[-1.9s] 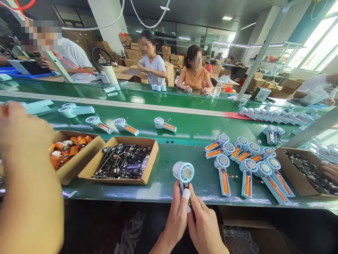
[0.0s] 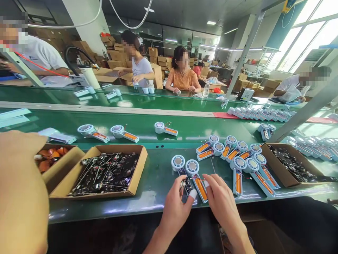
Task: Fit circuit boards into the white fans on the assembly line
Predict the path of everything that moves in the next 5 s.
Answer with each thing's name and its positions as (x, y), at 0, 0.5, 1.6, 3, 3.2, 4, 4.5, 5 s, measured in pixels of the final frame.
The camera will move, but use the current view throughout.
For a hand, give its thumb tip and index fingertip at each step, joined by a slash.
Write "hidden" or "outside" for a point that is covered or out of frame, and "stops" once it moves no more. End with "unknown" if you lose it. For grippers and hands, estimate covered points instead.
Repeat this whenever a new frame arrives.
white handheld fan: (196, 178) (192, 174) (190, 184) (190, 182) (191, 185) (192, 188) (192, 189) (191, 191)
black circuit board: (187, 187) (183, 190) (176, 194) (182, 191) (182, 194) (185, 191) (178, 191) (179, 194)
left hand: (189, 191)/(188, 179) (181, 194)/(186, 179) (176, 197)/(181, 195) (179, 201)/(184, 202) (178, 199)/(183, 205) (179, 197)/(185, 201) (174, 196)/(179, 188) (175, 200)/(182, 200)
right hand: (209, 185)/(199, 177) (198, 183)/(188, 181) (192, 190)/(185, 191) (187, 190)/(186, 199) (188, 190)/(183, 196) (191, 188)/(187, 188) (206, 185)/(200, 182) (184, 194)/(179, 195)

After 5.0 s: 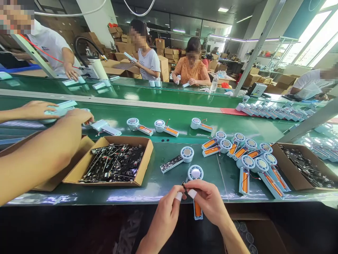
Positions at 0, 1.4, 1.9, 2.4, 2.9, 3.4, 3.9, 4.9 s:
black circuit board: (184, 188) (188, 188) (187, 193) (182, 189) (182, 193) (183, 192) (188, 187) (203, 209)
left hand: (180, 194)/(187, 195) (183, 198)/(189, 189) (184, 196)/(191, 191) (178, 193)/(186, 180) (173, 202)/(191, 190) (180, 195)/(186, 189) (180, 200)/(190, 190) (182, 191)/(190, 186)
right hand: (189, 190)/(184, 190) (196, 188)/(189, 188) (194, 189)/(188, 188) (207, 186)/(202, 181) (197, 185)/(192, 183) (192, 188)/(189, 190) (197, 191)/(191, 196) (204, 190)/(196, 188)

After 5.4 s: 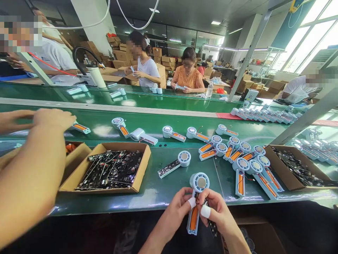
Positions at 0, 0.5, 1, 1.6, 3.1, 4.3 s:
white handheld fan: (175, 164) (175, 164) (175, 164) (175, 164) (178, 162) (178, 171)
white handheld fan: (197, 198) (188, 190) (187, 195) (190, 194) (205, 174) (199, 176)
black circuit board: (211, 222) (207, 197) (192, 212) (201, 216) (208, 184) (202, 185)
left hand: (196, 198)/(196, 194) (188, 191)/(186, 187) (187, 196)/(187, 192) (192, 200)/(189, 188) (172, 176)/(175, 169) (173, 188)/(175, 178)
right hand: (199, 207)/(200, 205) (204, 198)/(200, 191) (183, 215)/(196, 231) (198, 200)/(199, 219) (206, 195)/(212, 176) (205, 193)/(203, 182)

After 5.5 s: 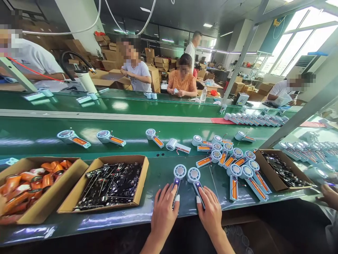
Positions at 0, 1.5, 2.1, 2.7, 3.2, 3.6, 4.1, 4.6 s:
white handheld fan: (178, 179) (181, 177) (185, 123) (195, 129) stops
white handheld fan: (196, 183) (197, 176) (194, 116) (207, 125) stops
white handheld fan: (201, 142) (201, 142) (201, 142) (213, 138) (183, 156) (179, 175) (181, 175) (181, 171)
white handheld fan: (177, 146) (177, 146) (177, 146) (177, 146) (177, 146) (194, 145) (197, 154) (193, 172)
left hand: (173, 198)/(177, 186) (180, 200)/(182, 187) (168, 185)/(170, 179) (169, 184)/(172, 181) (173, 180)/(166, 168) (182, 171)/(176, 157) (180, 169)/(176, 157) (181, 170)/(179, 159)
right hand: (202, 200)/(197, 188) (192, 203)/(195, 184) (188, 136)/(190, 135) (209, 139)/(210, 136) (183, 160)/(184, 152) (186, 155)/(188, 151) (199, 156)/(199, 152) (199, 172)/(195, 170)

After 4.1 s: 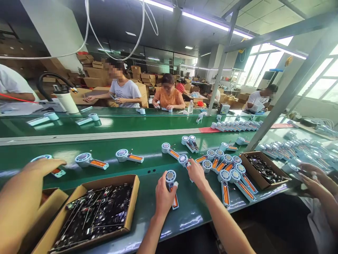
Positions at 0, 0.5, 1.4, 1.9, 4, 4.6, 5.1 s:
white handheld fan: (172, 186) (172, 185) (174, 182) (173, 182) (164, 179) (162, 182) (162, 182)
white handheld fan: (186, 164) (182, 183) (184, 184) (182, 185) (175, 178) (171, 177) (171, 177)
white handheld fan: (170, 150) (170, 150) (170, 150) (170, 150) (196, 161) (199, 171) (199, 171)
white handheld fan: (128, 156) (128, 156) (128, 156) (128, 156) (189, 159) (190, 169) (190, 168)
white handheld fan: (91, 162) (91, 162) (91, 162) (91, 162) (181, 160) (182, 172) (182, 171)
white handheld fan: (49, 165) (49, 165) (49, 165) (49, 165) (49, 165) (49, 165) (110, 147)
left hand: (173, 183)/(168, 171) (174, 183)/(171, 172) (181, 183)/(176, 171) (180, 185)/(177, 172) (176, 177)/(172, 166) (161, 162)/(156, 156) unknown
right hand: (190, 166)/(190, 162) (191, 182)/(188, 180) (210, 189)/(202, 175) (197, 159)/(195, 151) (184, 170)/(188, 169) (182, 185)/(188, 171) unknown

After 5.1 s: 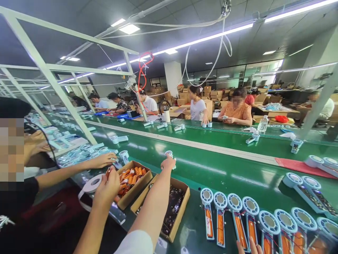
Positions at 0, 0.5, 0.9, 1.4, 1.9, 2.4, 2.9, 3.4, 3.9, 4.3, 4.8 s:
white handheld fan: (208, 210) (208, 210) (208, 210) (206, 219) (216, 243) (218, 241) (218, 249) stops
white handheld fan: (176, 160) (191, 157) (192, 208) (193, 207) (202, 240) (202, 229) (200, 237) (199, 253) (197, 251) (197, 251) outside
black circuit board: hidden hidden hidden hidden hidden (167, 203) (179, 253) outside outside outside outside

